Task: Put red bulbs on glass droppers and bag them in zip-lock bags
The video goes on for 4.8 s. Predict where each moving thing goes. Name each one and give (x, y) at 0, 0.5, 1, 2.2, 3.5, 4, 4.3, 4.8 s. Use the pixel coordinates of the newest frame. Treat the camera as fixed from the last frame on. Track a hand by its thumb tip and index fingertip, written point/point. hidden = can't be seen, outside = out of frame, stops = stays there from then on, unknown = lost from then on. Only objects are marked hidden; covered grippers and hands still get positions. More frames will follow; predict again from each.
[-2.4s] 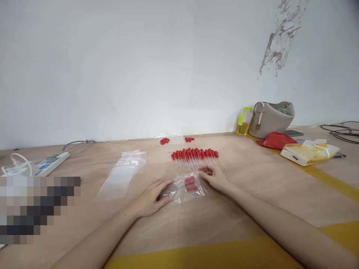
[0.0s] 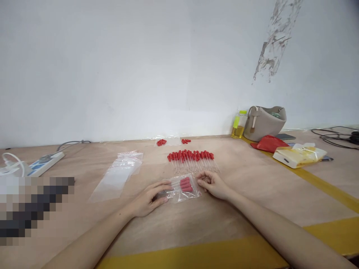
glass dropper with red bulb: hidden hidden (203, 173) (200, 183) (188, 192) (182, 195) (182, 196) (179, 202)
left hand: (167, 198)/(174, 189) (167, 199)/(175, 194) (167, 198)/(176, 193) (168, 201)/(175, 188) stops
right hand: (198, 182)/(198, 179) (196, 159)/(196, 153) (202, 165)/(206, 151) (206, 178)/(207, 177) (195, 183)/(197, 187) (192, 190)/(195, 185) (192, 189)/(197, 190) (194, 198)/(190, 179)

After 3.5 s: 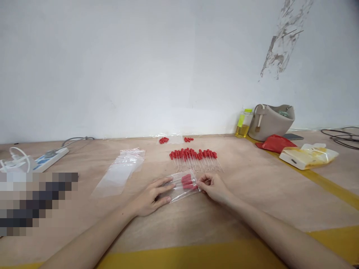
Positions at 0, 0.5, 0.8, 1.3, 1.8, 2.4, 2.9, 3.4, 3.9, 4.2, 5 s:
clear zip-lock bag: (181, 185) (179, 187) (179, 188) (179, 191) (165, 188) (157, 159) stops
clear zip-lock bag: hidden hidden hidden hidden hidden hidden (124, 165) (139, 157) (193, 189) (190, 190) (194, 190)
glass dropper with red bulb: (190, 191) (183, 194) (184, 195) (180, 200) hidden hidden hidden hidden hidden hidden hidden
glass dropper with red bulb: hidden hidden hidden hidden hidden hidden hidden hidden hidden (204, 155) (214, 174)
left hand: (170, 200)/(176, 186) (170, 201)/(178, 188) (171, 203)/(179, 187) (170, 201)/(177, 188) (158, 185)/(161, 176) (151, 166)/(157, 159) (124, 174)/(117, 175) (138, 165)/(141, 157) (183, 196)/(188, 191) (184, 199)/(191, 194) (182, 200)/(188, 189)
right hand: (197, 182)/(199, 186) (194, 188)/(197, 183) (194, 188)/(198, 189) (196, 197)/(192, 178) (199, 189)/(197, 185) (201, 189)/(199, 189) (204, 185)/(201, 187) (207, 173)/(204, 174) (200, 149)/(202, 147) (199, 148)/(201, 149) (221, 158)/(223, 162)

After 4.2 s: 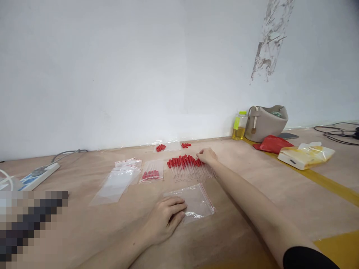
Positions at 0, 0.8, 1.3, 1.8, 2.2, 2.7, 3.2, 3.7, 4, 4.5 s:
clear zip-lock bag: (191, 203) (195, 202) stops
glass dropper with red bulb: (203, 161) (215, 181) (205, 197) (200, 201) (198, 203) stops
glass dropper with red bulb: hidden hidden hidden hidden hidden hidden (206, 162) (218, 181) (204, 193) (202, 195)
left hand: (184, 214)/(192, 206) (183, 214)/(189, 200) (186, 216)/(192, 198) unknown
right hand: (197, 154)/(199, 155) (220, 164)/(222, 168) (215, 191)/(217, 190) (213, 197)/(215, 198) (208, 202)/(208, 201) (210, 160)/(209, 161) (201, 153)/(203, 155) (222, 165)/(225, 170) (213, 189)/(216, 188) (211, 194)/(212, 194)

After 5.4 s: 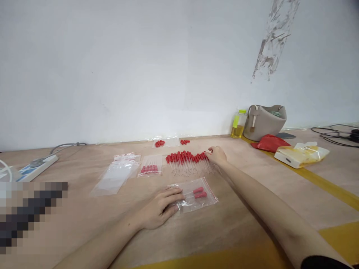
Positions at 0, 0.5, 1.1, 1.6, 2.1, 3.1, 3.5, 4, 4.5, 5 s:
glass dropper with red bulb: (191, 193) (190, 190) (190, 189) (189, 188) (189, 187) (188, 186) (187, 186) (187, 184) (187, 185) hidden
glass dropper with red bulb: hidden (207, 160) (214, 176) (202, 186) (191, 191) (189, 190) (189, 189) (188, 188) (189, 188) hidden
glass dropper with red bulb: hidden hidden hidden hidden hidden (216, 162) (214, 173) (210, 174) (205, 181) (196, 185)
right hand: (206, 152)/(209, 150) (205, 146)/(206, 150) (221, 165)/(222, 168) (207, 185)/(209, 185) (204, 186)/(204, 187) (213, 151)/(215, 156) (218, 161)/(220, 160) (215, 166)/(219, 166) (208, 180)/(212, 179) (204, 184)/(201, 182)

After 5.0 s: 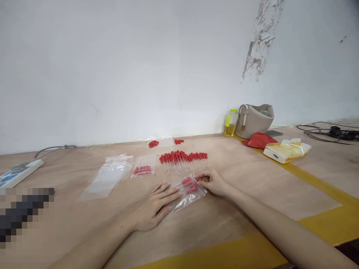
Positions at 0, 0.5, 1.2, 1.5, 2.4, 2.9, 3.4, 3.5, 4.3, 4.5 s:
clear zip-lock bag: (185, 192) (186, 191) (187, 191) (187, 191) (184, 191) (184, 191) (184, 191) (184, 191) (172, 200) (170, 201)
glass dropper with red bulb: hidden hidden (209, 159) (212, 166) (198, 192) (190, 195) (188, 196) (188, 196) hidden hidden
glass dropper with red bulb: hidden hidden hidden (224, 169) (224, 169) (224, 169) (224, 169) (224, 169) (244, 187) (243, 186)
left hand: (172, 208)/(182, 194) (171, 208)/(181, 196) (172, 208)/(185, 196) (172, 207)/(186, 198) (173, 212)/(188, 205) unknown
right hand: (197, 183)/(195, 181) (208, 162)/(209, 161) (206, 152)/(209, 152) (213, 160)/(215, 155) (204, 189)/(211, 189) (199, 195)/(199, 190) (199, 187)/(204, 190) (200, 186)/(205, 189) (245, 193)/(240, 182) (242, 191)/(243, 187)

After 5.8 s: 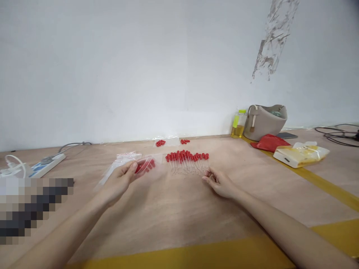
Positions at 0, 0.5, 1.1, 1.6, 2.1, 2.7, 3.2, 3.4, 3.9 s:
clear zip-lock bag: (144, 167) (158, 163) stops
clear zip-lock bag: hidden hidden (122, 169) (182, 189) (183, 189) (185, 190) (186, 188) (187, 187) (183, 188)
glass dropper with red bulb: (206, 173) (206, 173) (202, 171) (202, 174) (205, 174) (198, 181) (193, 185) (191, 184) (187, 187)
left hand: (140, 162)/(149, 161) (157, 166)/(160, 163) (121, 172)/(122, 173) (176, 200)/(183, 186) unknown
right hand: (204, 178)/(207, 178) (205, 180)/(207, 181) (207, 175)/(204, 174) (207, 178)/(201, 176) (212, 175)/(208, 177) (206, 182)/(200, 183) (198, 188)/(199, 185) (201, 186)/(197, 180) (196, 188)/(195, 187)

